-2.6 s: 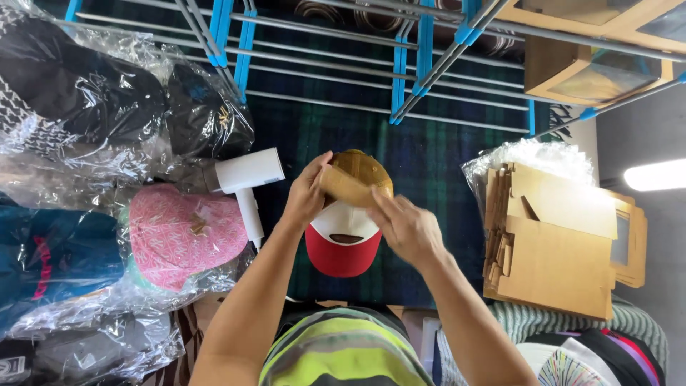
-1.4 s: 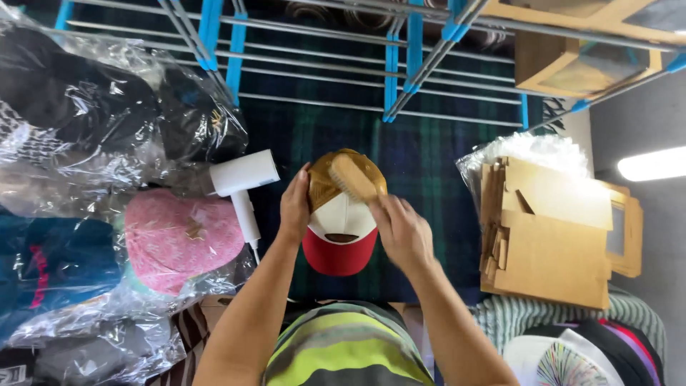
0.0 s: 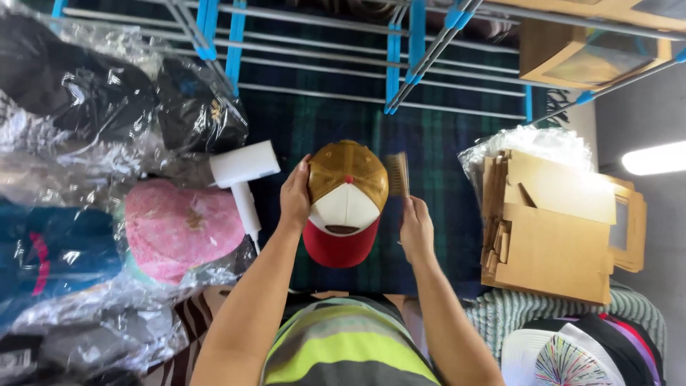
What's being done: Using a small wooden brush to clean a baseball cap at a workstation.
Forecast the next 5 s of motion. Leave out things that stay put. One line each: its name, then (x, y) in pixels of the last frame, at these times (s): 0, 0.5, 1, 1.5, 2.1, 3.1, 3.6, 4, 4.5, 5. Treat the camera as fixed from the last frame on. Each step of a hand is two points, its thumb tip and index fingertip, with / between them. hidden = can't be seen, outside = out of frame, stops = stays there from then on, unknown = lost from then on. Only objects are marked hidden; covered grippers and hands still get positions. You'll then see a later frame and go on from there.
small wooden brush: (401, 179) (361, 202) (341, 220) (309, 236) (341, 246) (399, 221) (368, 250) (375, 239) (346, 256) (391, 171)
left hand: (305, 162)/(312, 154) (306, 158)/(311, 152) (321, 152)/(318, 146) (335, 155)/(337, 142) (332, 154)/(335, 144) (332, 153)/(335, 140) (336, 148)/(343, 138) stops
right hand: (410, 199)/(403, 197) (367, 235)/(372, 219) (362, 248)/(365, 232) (330, 255)/(329, 238) (367, 249)/(362, 241) (407, 240)/(408, 240) (386, 264)/(388, 251) (385, 255)/(394, 246) (363, 265)/(372, 257) (396, 203)/(398, 195)

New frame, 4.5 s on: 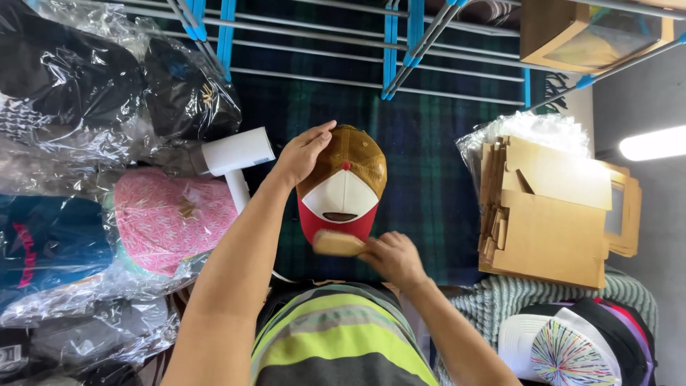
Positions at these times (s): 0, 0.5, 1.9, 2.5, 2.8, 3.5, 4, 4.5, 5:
small wooden brush: (342, 244) (385, 157) (385, 138) (285, 153) (284, 200) (310, 164) (279, 188) (361, 149) (289, 113)
left hand: (331, 133)/(336, 122) (328, 134)/(334, 123) (376, 133)/(373, 137) (279, 166)/(271, 159) (280, 207)/(275, 204) (300, 190)/(289, 164) (276, 203)/(268, 194) (347, 161)/(347, 141) (294, 135)/(289, 133)
right hand: (359, 253)/(368, 244) (391, 189)/(393, 181) (358, 185)/(363, 177) (359, 141)/(358, 129) (361, 139)/(361, 126) (367, 146)/(370, 136) (373, 145)/(377, 137) (383, 155)/(382, 148) (358, 172)/(358, 179)

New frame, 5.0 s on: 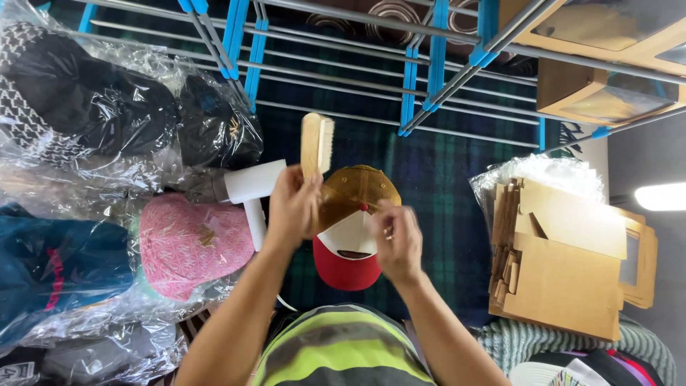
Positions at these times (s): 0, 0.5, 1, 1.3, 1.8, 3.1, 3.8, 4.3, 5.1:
small wooden brush: (314, 152) (344, 193) (402, 183) (411, 210) (407, 227) (349, 270) (352, 280) (357, 289) (362, 268)
left hand: (317, 174)/(312, 170) (350, 226)/(324, 194) (350, 232)/(319, 196) (351, 232)/(317, 197) (327, 249)/(313, 233) (296, 248)/(320, 257) (314, 262)/(319, 263) (317, 256)/(321, 258) (315, 256)/(320, 258)
right hand: (377, 215)/(377, 222) (370, 218)/(368, 201) (419, 216)/(413, 213) (422, 244)/(414, 243) (413, 259)/(417, 252) (372, 295)/(371, 279) (375, 303)/(374, 290) (384, 307)/(384, 289) (391, 274)/(386, 272)

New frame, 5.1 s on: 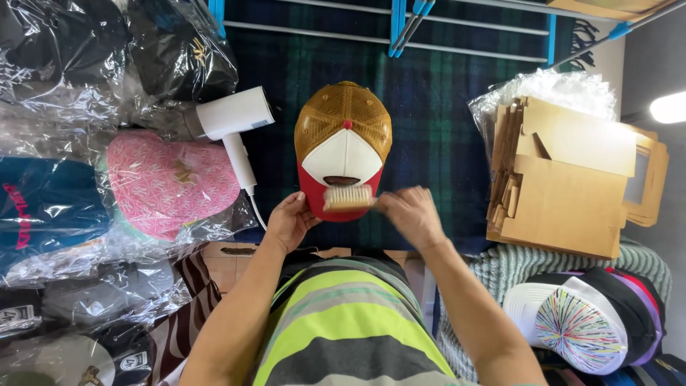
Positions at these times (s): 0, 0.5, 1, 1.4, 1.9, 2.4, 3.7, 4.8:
small wooden brush: (352, 199) (412, 180) (357, 200) (372, 158) (398, 175) (403, 155) (314, 190) (356, 194)
right hand: (381, 204)/(377, 201) (433, 199)/(437, 188) (379, 213)/(384, 201) (381, 187)/(386, 184) (401, 210)/(399, 204) (409, 180)/(399, 193) (338, 215)/(350, 211) (380, 203)/(386, 196)

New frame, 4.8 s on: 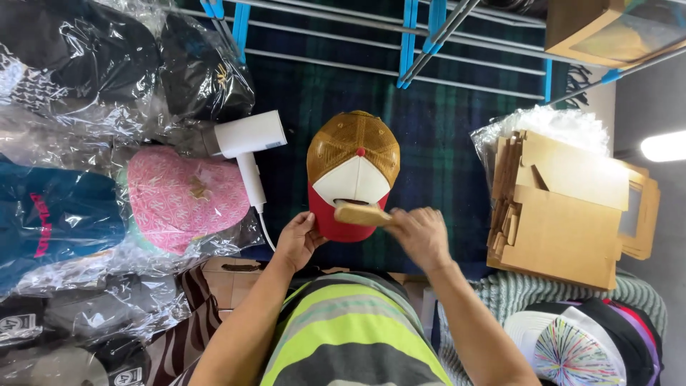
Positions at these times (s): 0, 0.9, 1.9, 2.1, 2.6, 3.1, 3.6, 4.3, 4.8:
small wooden brush: (363, 216) (422, 160) (401, 119) (376, 122) (304, 129) (295, 190) (292, 138) (396, 127) (435, 184)
left hand: (313, 213)/(316, 215) (304, 214)/(307, 214) (394, 114)/(393, 119) (343, 102)/(335, 102) (291, 155)/(291, 138) (290, 204)/(284, 192) (303, 167)/(286, 152) (326, 216)/(311, 201) (315, 221)/(310, 217)
right hand: (387, 224)/(392, 218) (427, 185)/(419, 200) (382, 166)/(383, 162) (385, 160)/(390, 162) (383, 144)/(390, 127) (387, 141)/(391, 125) (370, 178)/(372, 179) (408, 150)/(408, 146) (430, 202)/(433, 203)

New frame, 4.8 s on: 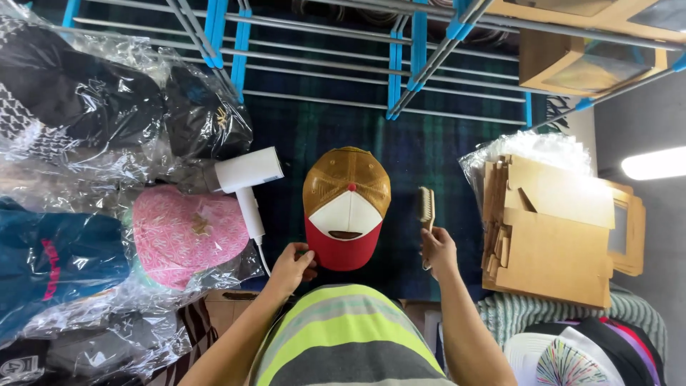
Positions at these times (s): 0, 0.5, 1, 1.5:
brown, white and red baseball cap: (345, 209) (345, 209) (346, 209) (349, 145)
left hand: (313, 252)/(308, 247) (295, 230)/(293, 228) (306, 188)/(302, 189) (307, 123)/(317, 119)
right hand: (424, 228)/(426, 229) (421, 233)/(430, 233) (384, 192)/(384, 187) (388, 124)/(379, 124)

